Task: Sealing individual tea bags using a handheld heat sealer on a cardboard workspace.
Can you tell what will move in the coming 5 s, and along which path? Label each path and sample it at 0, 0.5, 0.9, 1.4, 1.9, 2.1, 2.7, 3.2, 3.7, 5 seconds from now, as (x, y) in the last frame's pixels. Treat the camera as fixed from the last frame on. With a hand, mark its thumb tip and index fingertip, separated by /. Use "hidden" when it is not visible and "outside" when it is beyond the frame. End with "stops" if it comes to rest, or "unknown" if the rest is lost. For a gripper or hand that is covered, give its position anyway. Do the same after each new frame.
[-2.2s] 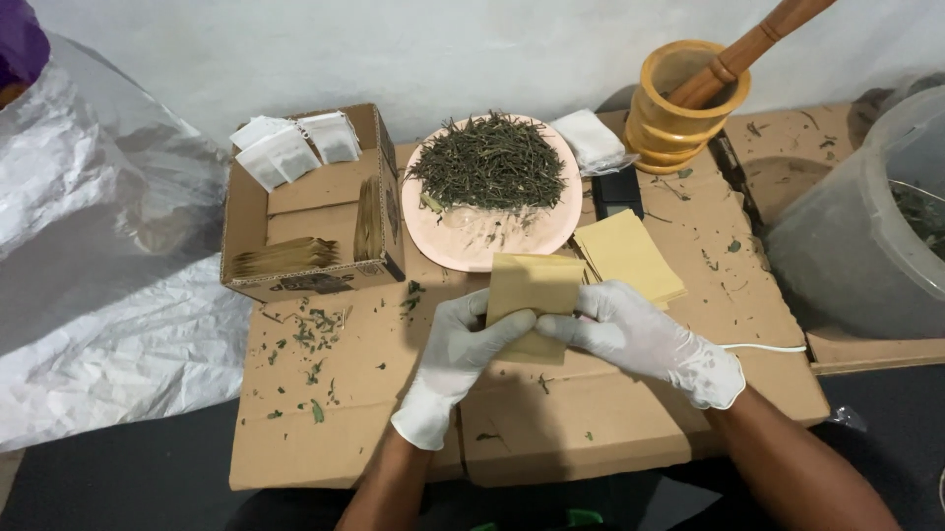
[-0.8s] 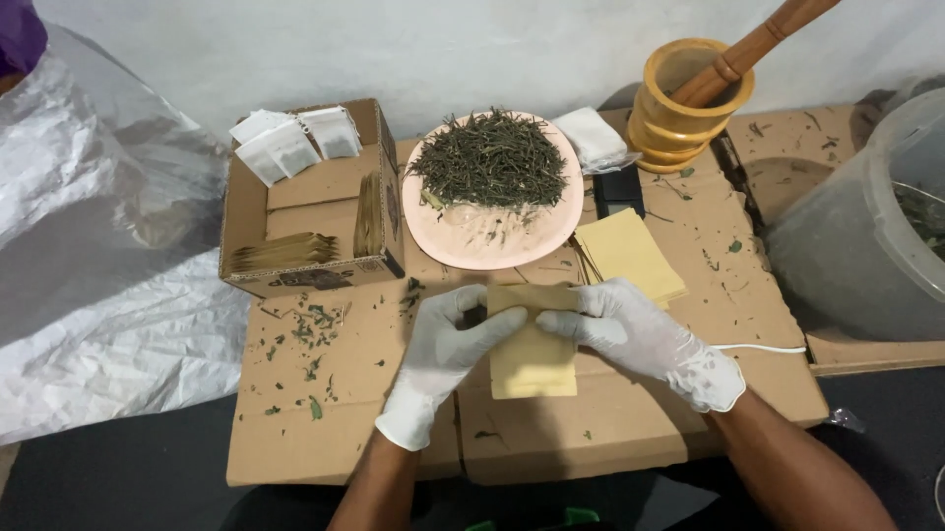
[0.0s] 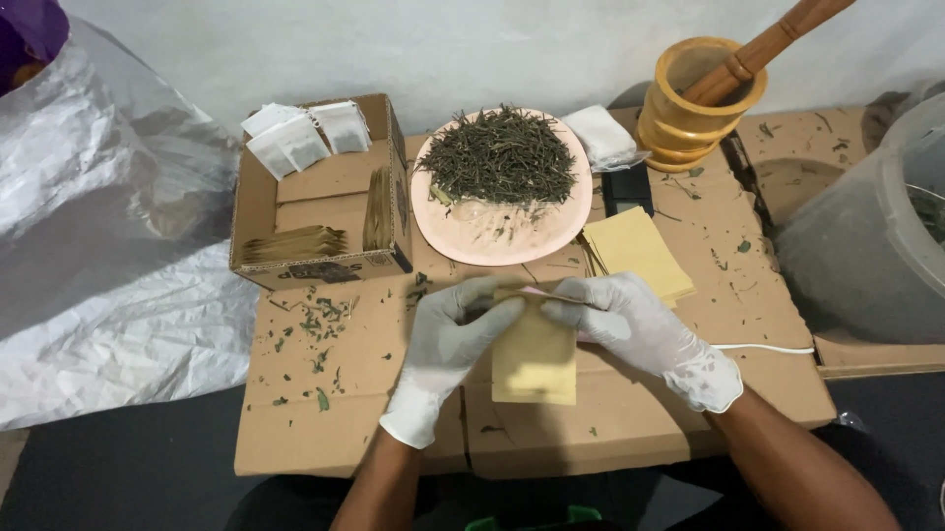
tan paper tea sachet: (534, 347) (524, 352) (522, 348) (517, 344) (462, 287) (462, 274) (454, 270) (514, 273) (524, 291) (525, 302)
pink handheld heat sealer: hidden hidden (566, 321) (566, 321) (566, 321) (566, 324) (585, 322) (597, 284) (583, 276) (569, 287)
left hand: (525, 299)/(525, 293) (506, 298)/(513, 287) (505, 295)/(514, 281) (499, 307)/(498, 268) (467, 318)/(464, 301) (467, 305)/(464, 292) (459, 297)/(459, 291) (498, 305)/(499, 298) (522, 310)/(522, 308) (521, 313)/(522, 272)
right hand: (543, 314)/(540, 322) (538, 313)/(519, 292) (546, 309)/(528, 297) (543, 341)/(557, 355) (548, 315)/(554, 274) (565, 356)/(561, 297) (573, 345)/(590, 316) (588, 307)/(584, 257) (567, 297)/(562, 253) (563, 304)/(559, 274)

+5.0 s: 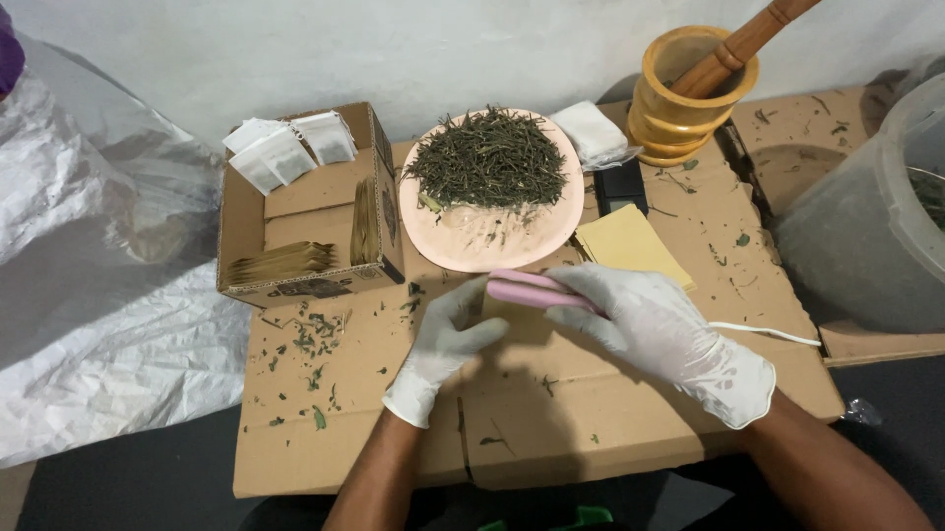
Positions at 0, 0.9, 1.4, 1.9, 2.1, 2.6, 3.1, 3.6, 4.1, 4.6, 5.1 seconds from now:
tan paper tea sachet: (518, 311) (508, 328) (502, 319) (507, 321) (508, 323) (519, 322) (518, 323) (509, 310) (513, 309) (516, 313) (520, 315)
pink handheld heat sealer: (561, 295) (542, 307) (536, 302) (543, 307) (543, 310) (552, 314) (552, 312) (541, 308) (547, 311) (561, 332) (567, 334)
left hand: (514, 323)/(514, 280) (510, 308)/(499, 301) (508, 311)/(504, 289) (510, 323)/(510, 294) (509, 326)/(508, 296) (510, 336)/(511, 300) (508, 337)/(513, 297) (503, 318)/(500, 288) (508, 316)/(508, 294) (522, 331)/(522, 308) (530, 337)/(529, 310)
right hand: (557, 312)/(551, 281) (538, 323)/(515, 271) (539, 333)/(502, 304) (546, 330)/(510, 302) (553, 337)/(506, 310) (572, 341)/(503, 332) (577, 327)/(491, 318) (555, 351)/(540, 282) (542, 329)/(538, 299) (555, 307)/(550, 314) (542, 315)/(548, 323)

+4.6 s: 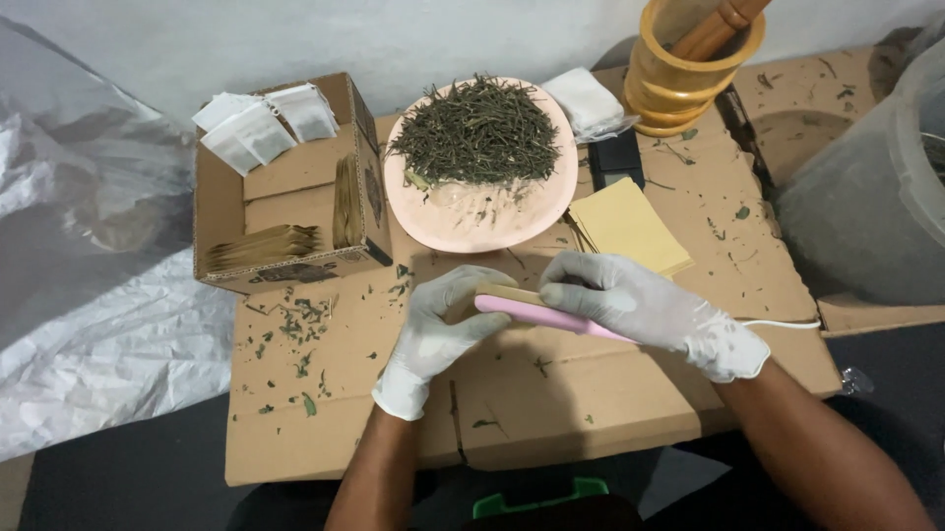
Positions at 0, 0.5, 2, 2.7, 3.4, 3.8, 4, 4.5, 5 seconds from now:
tan paper tea sachet: (506, 296) (511, 298) (509, 299) (509, 301) (511, 294) (512, 309) (511, 328) (510, 324) (513, 303)
pink handheld heat sealer: (554, 316) (559, 318) (542, 295) (545, 286) (545, 291) (548, 306) (547, 315) (545, 306) (557, 275)
left hand: (513, 315)/(513, 291) (521, 321)/(520, 292) (503, 301)/(503, 281) (506, 295)/(506, 276) (512, 307)/(504, 247) (518, 319)/(529, 298) (517, 323)/(546, 314) (525, 330)/(549, 291) (491, 298)/(495, 280)
right hand: (547, 290)/(543, 296) (534, 298)/(540, 306) (536, 321)/(535, 264) (545, 311)/(539, 273) (546, 315)/(536, 277) (545, 327)/(536, 291) (542, 333)/(541, 302) (546, 326)/(542, 288) (558, 309)/(553, 271)

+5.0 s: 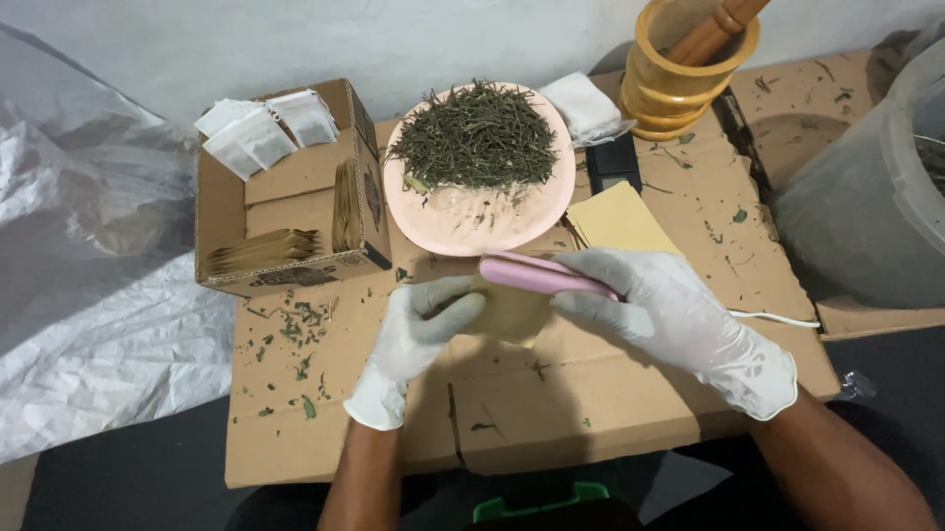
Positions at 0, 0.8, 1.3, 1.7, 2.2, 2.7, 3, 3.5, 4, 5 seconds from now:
tan paper tea sachet: (511, 307) (510, 306) (511, 305) (512, 304) (511, 303) (509, 302) (509, 301) (509, 300) (437, 251) (426, 242)
pink handheld heat sealer: (554, 279) (554, 274) (555, 273) (555, 274) (554, 274) (552, 273) (552, 271) (552, 278) (575, 264) (539, 329)
left hand: (489, 301)/(494, 284) (484, 289)/(506, 284) (483, 291)/(506, 288) (482, 289)/(507, 288) (482, 289)/(507, 289) (484, 290)/(506, 292) (484, 289)/(506, 293) (478, 287)/(501, 289) (403, 256)/(416, 284) (390, 257)/(418, 260)
right hand: (555, 312)/(551, 274) (557, 293)/(549, 261) (558, 292)/(550, 263) (558, 293)/(548, 263) (555, 293)/(546, 264) (550, 294)/(544, 267) (550, 288)/(543, 262) (552, 300)/(543, 262) (576, 290)/(564, 245) (526, 359)/(524, 315)

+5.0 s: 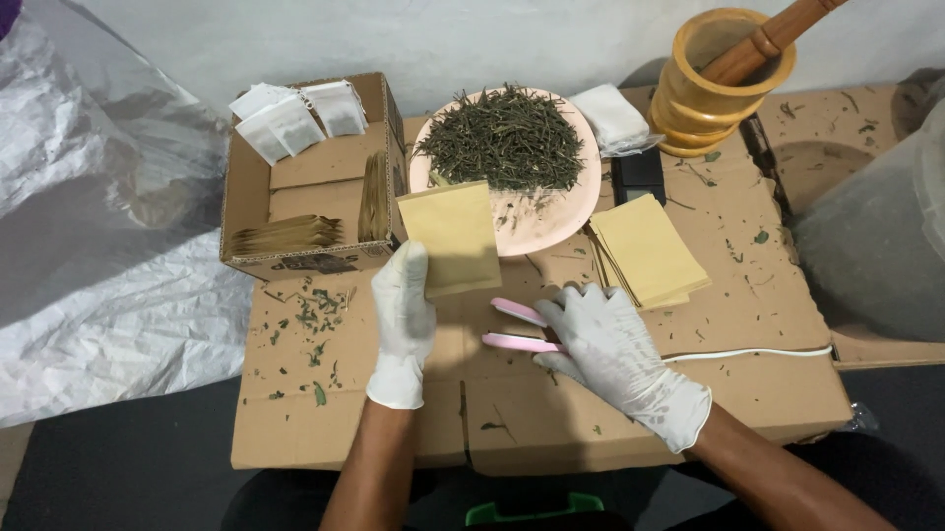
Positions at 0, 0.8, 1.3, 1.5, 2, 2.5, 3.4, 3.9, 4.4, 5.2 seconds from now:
tan paper tea sachet: (449, 239) (468, 241) (493, 246) (506, 241) (557, 239) (555, 268) (463, 256) (301, 171) (290, 193) (293, 214)
left hand: (412, 251)/(439, 256) (433, 253)/(464, 255) (459, 266)/(483, 266) (473, 270)/(495, 276) (468, 248)/(463, 218) (552, 279)/(555, 247) (447, 240)/(453, 238) (264, 151)/(268, 151) (259, 179)/(264, 166) (276, 206)/(276, 206)
right hand: (540, 363)/(540, 318) (550, 306)/(549, 272) (549, 301)/(549, 283) (575, 272)/(571, 263) (634, 231)/(637, 221) (593, 269)/(600, 258) (690, 204)/(680, 189) (742, 197)/(735, 195) (741, 203)/(738, 202) (734, 204)/(729, 200)

